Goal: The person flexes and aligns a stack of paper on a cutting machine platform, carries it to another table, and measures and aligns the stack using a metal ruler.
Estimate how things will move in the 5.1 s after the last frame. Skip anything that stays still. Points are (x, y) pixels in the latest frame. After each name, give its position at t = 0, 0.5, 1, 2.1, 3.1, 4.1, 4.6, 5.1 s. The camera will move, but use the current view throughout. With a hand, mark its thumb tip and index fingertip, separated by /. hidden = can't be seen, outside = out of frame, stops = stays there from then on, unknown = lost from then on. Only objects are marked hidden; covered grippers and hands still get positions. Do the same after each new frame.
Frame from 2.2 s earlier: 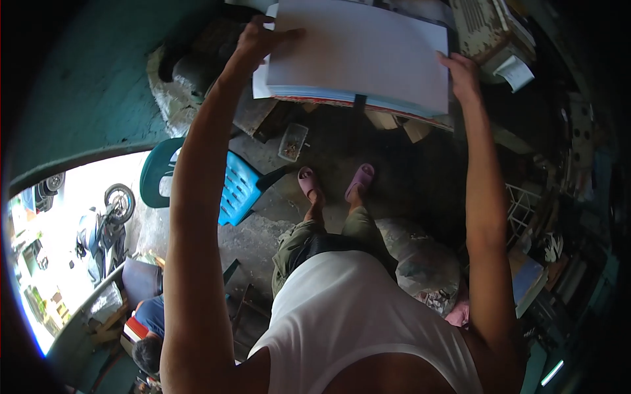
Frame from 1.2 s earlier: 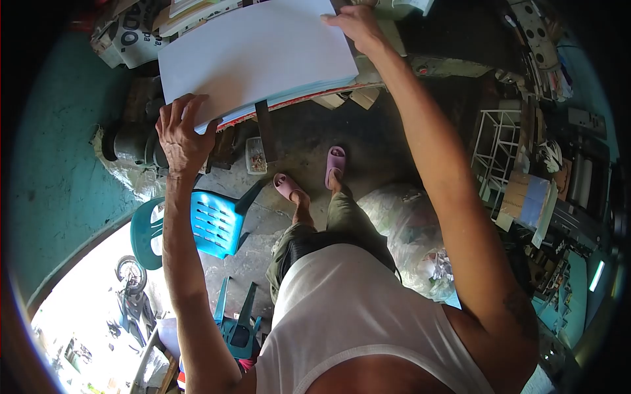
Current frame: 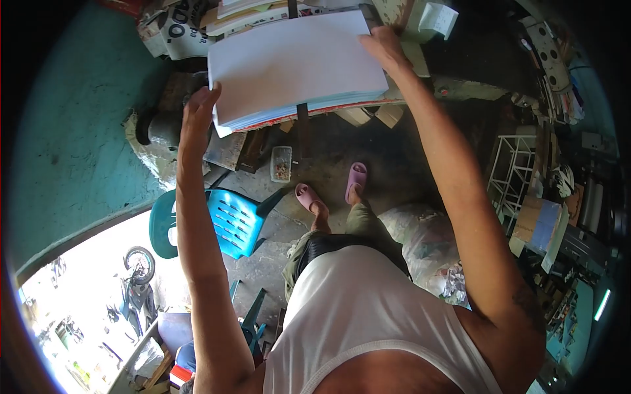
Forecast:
stack of white paper: (298, 67) (300, 64) (300, 67) (289, 87) (269, 93) (294, 66) stops
left hand: (217, 87)/(219, 87) (218, 73)/(226, 83) (216, 74)/(228, 85) (193, 129)/(209, 102) (186, 121)/(196, 111) (242, 104)/(249, 93) (255, 86)/(259, 79) (285, 104)/(264, 77)
right hand: (358, 37)/(368, 41) (352, 35)/(352, 40) (354, 42)/(354, 44) (377, 42)/(367, 52) (430, 76)/(408, 81) (327, 159)/(336, 136) (314, 140)/(292, 128) (313, 133)/(298, 117)

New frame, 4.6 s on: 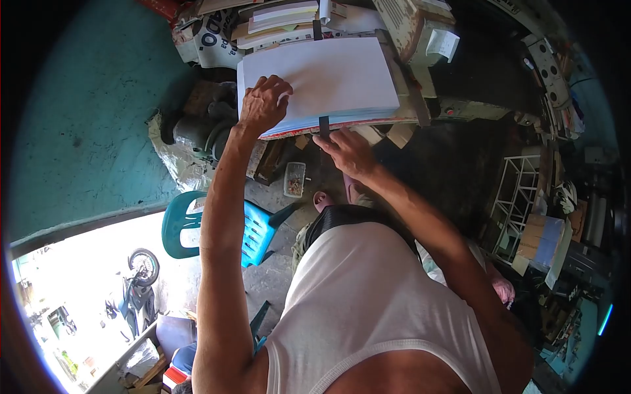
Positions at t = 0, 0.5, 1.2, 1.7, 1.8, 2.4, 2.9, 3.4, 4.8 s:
long metal ruler: (324, 128) (325, 124) (349, 240) (381, 163) (360, 122) (334, 89) (345, 86) (341, 97) (351, 112)
left hand: (285, 97)/(289, 91) (310, 114)/(293, 90) (306, 123)/(294, 86) (307, 130)/(291, 91) (304, 125)/(281, 109) (331, 124)/(328, 129) (335, 125)/(331, 133) (332, 124)/(329, 127) (317, 144)/(310, 148)
right hand: (333, 148)/(315, 136) (333, 142)/(321, 126) (360, 287)/(352, 294) (382, 167)/(377, 155) (368, 115)/(362, 113) (330, 85)/(330, 80) (327, 96)/(321, 84) (325, 102)/(321, 98) (329, 114)/(327, 109)

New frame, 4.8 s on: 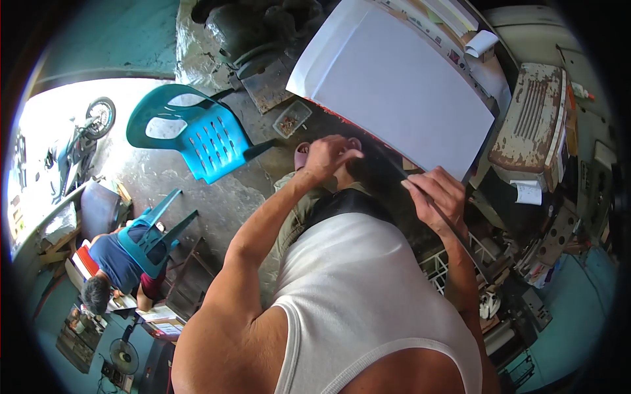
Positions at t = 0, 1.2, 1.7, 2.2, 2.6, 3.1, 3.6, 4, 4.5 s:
stack of white paper: (399, 91) (412, 101) (413, 104) (408, 94) (399, 90) (395, 91) (398, 92) (409, 96) (402, 97)
long metal ruler: (432, 203) (458, 251) (425, 186) (494, 124) outside outside outside (456, 105) (476, 155)
left hand: (362, 156)/(349, 149) (316, 108)/(334, 100) (319, 101)/(328, 101) (317, 104)/(328, 100) (315, 110)/(321, 103) (312, 108)/(320, 106) (316, 107)/(323, 104) (324, 109)/(329, 106) (323, 109)/(334, 107)
right hand: (412, 179)/(418, 179) (438, 223)/(446, 214) (434, 186)/(449, 167) (482, 187)/(472, 170) (405, 16)/(403, 24) (387, 12)/(397, 20) (391, 10)/(402, 16) (451, 153)/(459, 153) (449, 182)/(452, 189)

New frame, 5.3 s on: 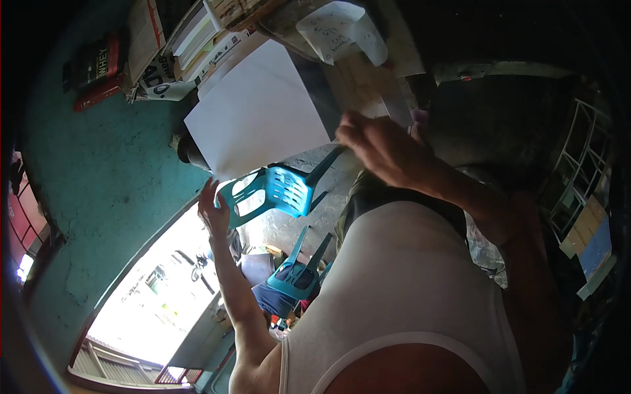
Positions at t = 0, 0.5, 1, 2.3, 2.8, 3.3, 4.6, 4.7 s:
long metal ruler: (249, 138) (213, 179) (231, 178) (211, 157) (232, 158) (260, 128) (282, 52) (277, 50)
left hand: (216, 193)/(215, 180) (152, 154)/(156, 150) (188, 254)/(186, 255) (171, 170)/(173, 164) (164, 152)/(159, 129) (200, 150)/(186, 136) (242, 60)/(247, 59) (245, 54)/(249, 53)
right hand: (339, 137)/(350, 136) (243, 203)/(255, 203) (307, 181)/(324, 181) (285, 190)/(289, 189) (273, 210)/(280, 212) (332, 211)/(328, 202) (450, 110)/(445, 89) (449, 107)/(445, 90)

